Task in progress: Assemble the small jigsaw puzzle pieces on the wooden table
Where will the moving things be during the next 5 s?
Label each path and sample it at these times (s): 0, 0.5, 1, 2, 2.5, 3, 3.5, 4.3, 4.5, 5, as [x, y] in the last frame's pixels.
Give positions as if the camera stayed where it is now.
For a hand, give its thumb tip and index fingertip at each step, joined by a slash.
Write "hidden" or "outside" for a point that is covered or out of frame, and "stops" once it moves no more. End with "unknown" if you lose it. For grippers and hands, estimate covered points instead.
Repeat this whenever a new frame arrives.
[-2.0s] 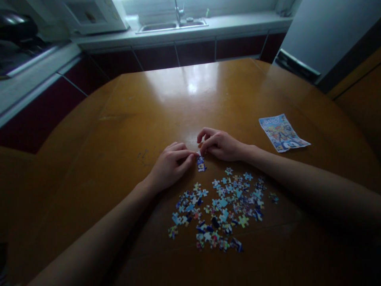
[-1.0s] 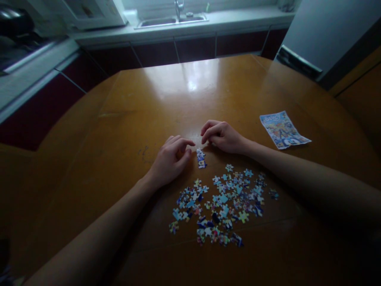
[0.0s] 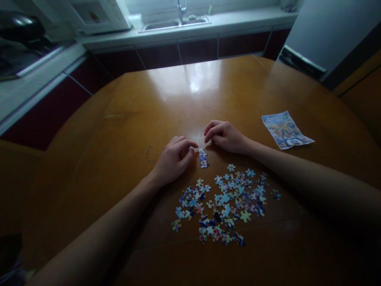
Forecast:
white and purple puzzle piece: hidden hidden hidden hidden [212, 149] [208, 145] [203, 143] [201, 146] stops
right hand: [214, 138]/[207, 144] [214, 138]/[208, 144] [201, 196]/[201, 196] [211, 186]/[206, 182] [216, 145]/[215, 145] [210, 147]/[211, 147] [206, 145]/[202, 145] [207, 147]/[202, 152] stops

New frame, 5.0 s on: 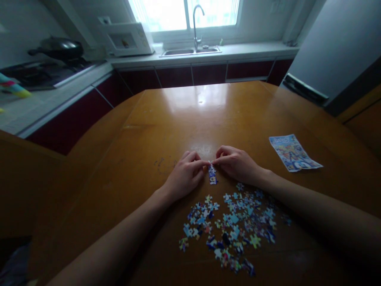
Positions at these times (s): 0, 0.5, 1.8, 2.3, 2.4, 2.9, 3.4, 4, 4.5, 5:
left hand: [205, 168]/[213, 167] [206, 168]/[213, 167] [206, 167]/[211, 166] [207, 168]/[211, 165] [206, 167]/[210, 165] [205, 165]/[208, 161] [209, 170]/[211, 161] [205, 164]/[208, 159] stops
right hand: [218, 163]/[212, 167] [218, 164]/[213, 169] [220, 162]/[213, 167] [222, 157]/[215, 161] [224, 154]/[217, 157] [225, 154]/[218, 156] [225, 154]/[218, 157] [228, 148]/[220, 148] [229, 148]/[219, 146] [227, 146]/[219, 143]

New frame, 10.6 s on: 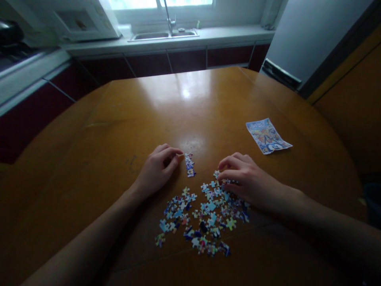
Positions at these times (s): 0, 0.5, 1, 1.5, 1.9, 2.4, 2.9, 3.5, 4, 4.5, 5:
pale blue puzzle piece: hidden hidden hidden hidden hidden hidden hidden hidden hidden [212, 194] [214, 159]
right hand: [224, 184]/[219, 183] [228, 174]/[219, 177] [227, 174]/[214, 174] [225, 173]/[218, 174] [222, 183]/[216, 182] [224, 185]/[216, 182] [221, 196]/[218, 194] [217, 180]/[217, 182] [212, 193]/[213, 194] [212, 196]/[213, 197] [217, 157]/[216, 160]

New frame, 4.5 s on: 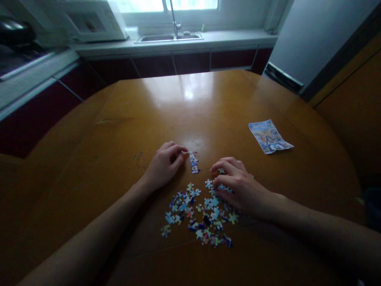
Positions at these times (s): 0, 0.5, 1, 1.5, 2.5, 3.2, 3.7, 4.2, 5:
pale blue puzzle piece: [215, 190] [218, 156] [210, 154] stops
blue-green puzzle piece: hidden hidden hidden [228, 182] [210, 159] stops
right hand: [215, 191]/[216, 192] [221, 154]/[220, 156] [211, 141]/[207, 145] [232, 183]/[233, 189] [216, 158]/[215, 161] [239, 147]/[236, 148] [237, 155]/[235, 155] [243, 172]/[244, 175] [242, 164]/[242, 167]

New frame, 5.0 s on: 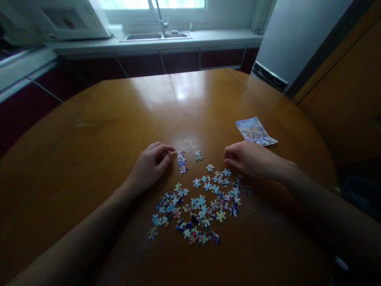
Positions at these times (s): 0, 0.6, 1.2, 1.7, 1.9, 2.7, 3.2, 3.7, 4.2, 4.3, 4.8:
right hand: [229, 162]/[230, 165] [206, 219]/[215, 222] [206, 234]/[211, 235] [206, 175]/[205, 178] [208, 170]/[206, 173] [211, 168]/[209, 172] [211, 167]/[210, 170] [212, 167]/[210, 170] [213, 165]/[212, 168] [213, 164]/[212, 167] [213, 163]/[211, 165]

